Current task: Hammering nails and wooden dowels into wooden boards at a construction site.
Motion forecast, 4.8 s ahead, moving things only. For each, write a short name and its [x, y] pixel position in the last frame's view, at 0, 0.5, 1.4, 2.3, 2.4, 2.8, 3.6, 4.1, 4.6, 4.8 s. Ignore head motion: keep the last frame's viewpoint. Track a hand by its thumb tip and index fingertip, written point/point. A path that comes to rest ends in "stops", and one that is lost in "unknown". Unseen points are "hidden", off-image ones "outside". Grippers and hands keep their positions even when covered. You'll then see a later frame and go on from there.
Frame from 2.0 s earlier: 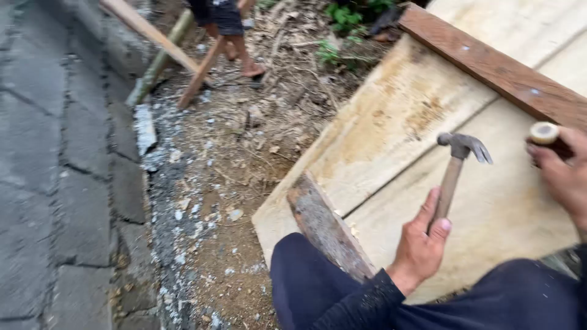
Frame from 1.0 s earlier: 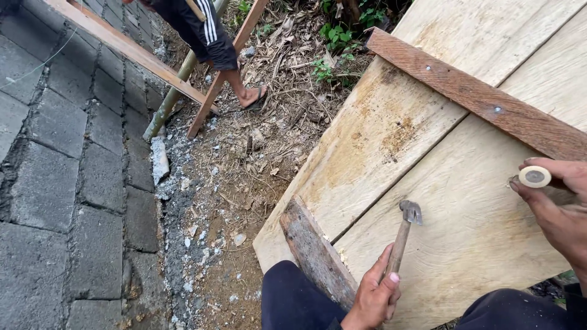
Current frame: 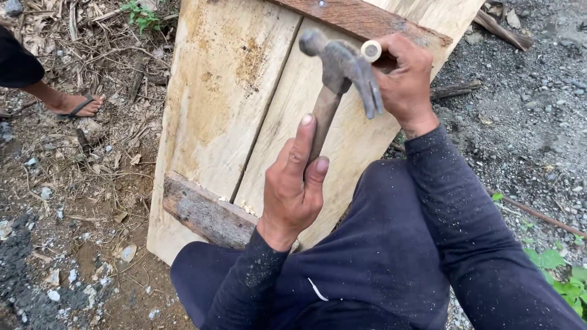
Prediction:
claw hammer with wooden handle: [325, 110] [336, 75] [273, 125] [293, 177] [288, 174] [293, 174] [300, 194] [295, 197] [296, 195] [289, 188]
chisel with cream-capped handle: [371, 53] [361, 56] [344, 59] hidden hidden hidden [340, 82] [338, 85] [319, 76] [434, 112]
left hand: [325, 157]/[305, 116] [329, 120]/[315, 84] [293, 153]/[260, 123] [300, 195]/[282, 169] [297, 196]/[279, 169] [298, 197]/[282, 168] [309, 219]/[293, 189] [298, 220]/[283, 193] [303, 213]/[284, 186] [297, 206]/[278, 179]
right hand: [355, 62]/[367, 54] [352, 64]/[359, 44] [336, 68]/[341, 51] [309, 51]/[336, 62] [318, 66]/[340, 78] [320, 56]/[324, 67] [315, 76]/[327, 84] [312, 89]/[322, 84] [299, 72]/[316, 75] [381, 99]/[385, 103]

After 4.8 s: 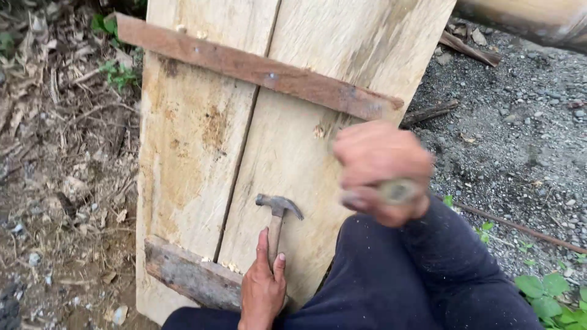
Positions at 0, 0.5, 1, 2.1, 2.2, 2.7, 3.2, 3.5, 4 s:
claw hammer with wooden handle: [274, 234] [277, 223] [309, 148] [268, 213] [273, 217] [267, 223] [304, 159] [300, 147] [283, 190]
chisel with cream-capped handle: [390, 188] [332, 102] hidden [321, 132] [332, 133] [342, 99] [369, 107] [394, 114] [453, 131]
left hand: [283, 252]/[263, 225] [285, 244]/[269, 220] [305, 187]/[286, 152] [279, 234]/[259, 211] [279, 236]/[259, 214] [279, 242]/[260, 221] [306, 196]/[274, 166] [303, 183]/[286, 151] [297, 212]/[272, 181]
right hand: [335, 178]/[343, 176] [316, 117]/[327, 107] [303, 124]/[304, 103] [295, 151]/[315, 146] [307, 125]/[316, 132] [329, 106]/[332, 93] [314, 117]/[312, 97] [309, 123]/[301, 109] [424, 119]/[501, 81]

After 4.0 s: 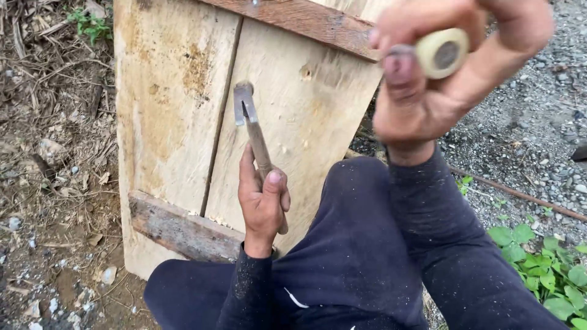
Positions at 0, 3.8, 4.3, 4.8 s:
claw hammer with wooden handle: [259, 148] [193, 155] [148, 111] [142, 50]
chisel with cream-capped handle: [427, 55] hidden [166, 20] [166, 24]
left hand: [273, 170]/[247, 141] [212, 168]/[186, 151] [181, 133]/[126, 117] [171, 89]/[123, 52]

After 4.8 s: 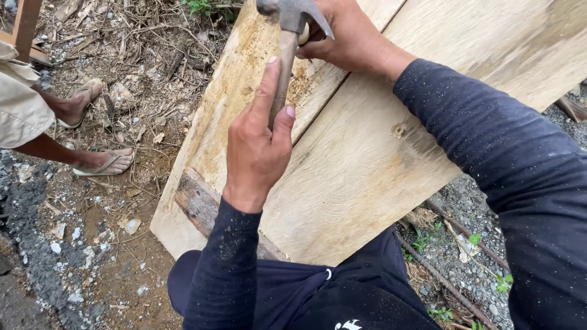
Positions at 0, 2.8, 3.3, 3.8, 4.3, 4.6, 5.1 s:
claw hammer with wooden handle: [284, 64] [269, 225] [279, 234] [278, 245] [258, 243] [133, 267] [234, 142]
chisel with cream-capped handle: [304, 35] hidden hidden hidden [291, 81] [277, 87] [271, 81]
left hand: [291, 107]/[269, 62] [283, 243]/[261, 222] [291, 254]/[272, 230] [288, 259]/[269, 238] [266, 252]/[249, 233] [183, 270]/[146, 244] [250, 153]/[246, 150]
right hand: [297, 52]/[294, 31] [295, 16]/[304, 45] [256, 31]/[269, 45] [73, 46]/[101, 55] [253, 81]/[242, 68] [245, 89]/[260, 90] [256, 65]/[260, 64]

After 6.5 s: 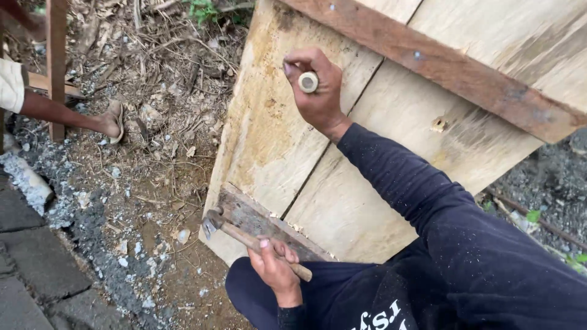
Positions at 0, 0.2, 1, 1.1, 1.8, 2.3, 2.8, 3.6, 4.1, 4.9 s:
claw hammer with wooden handle: [246, 239] [249, 232] [213, 254] [220, 244] [218, 219] [249, 236] [242, 205] [270, 106] [240, 223] [195, 121]
chisel with cream-capped handle: [307, 82] [261, 158] [292, 109] [292, 112] [289, 114] [278, 132] [320, 47] [298, 136] [289, 177] hidden
left hand: [262, 242]/[266, 239] [266, 236]/[269, 235] [255, 240]/[238, 230] [271, 214]/[263, 204] [274, 188]/[286, 185] [263, 239]/[273, 234] [258, 217]/[266, 200] [289, 101]/[271, 63] [282, 219]/[225, 201] [271, 112]/[232, 72]
right hand: [281, 73]/[281, 76] [241, 149]/[231, 146] [273, 103]/[274, 103] [272, 103]/[274, 102] [271, 108]/[270, 98] [266, 120]/[270, 117] [307, 35]/[312, 47] [298, 49]/[302, 56] [274, 193]/[278, 191] [295, 40]/[298, 48]

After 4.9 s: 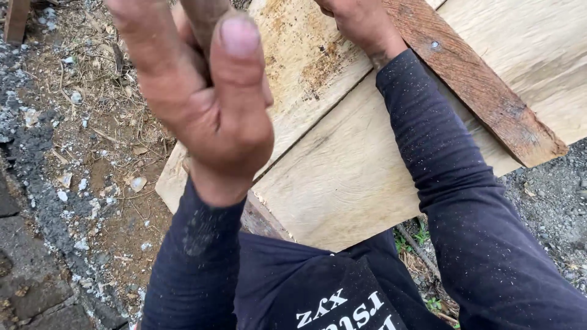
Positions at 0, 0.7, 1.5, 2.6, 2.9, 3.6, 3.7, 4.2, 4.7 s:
claw hammer with wooden handle: [204, 23] [232, 53] [187, 173] [236, 126] [212, 170] [108, 205] [119, 195] [282, 90] [210, 175]
chisel with cream-capped handle: hidden [278, 121] [300, 69] [312, 37] [283, 93] [294, 63] [296, 62] [315, 51] [275, 138]
left hand: [291, 44]/outside [257, 82]/[219, 30] [236, 194]/[153, 176] [252, 140]/[210, 109] [228, 186]/[183, 159] [176, 207]/[128, 193] [201, 190]/[197, 169] [281, 118]/[268, 98] [224, 173]/[175, 152]
right hand: outside/[325, 7] [285, 118]/[279, 116] [269, 75]/[293, 77] [292, 23]/[312, 33] [262, 102]/[269, 102] [284, 62]/[285, 59] [283, 61]/[287, 58] [289, 55]/[281, 43] [262, 140]/[257, 141]

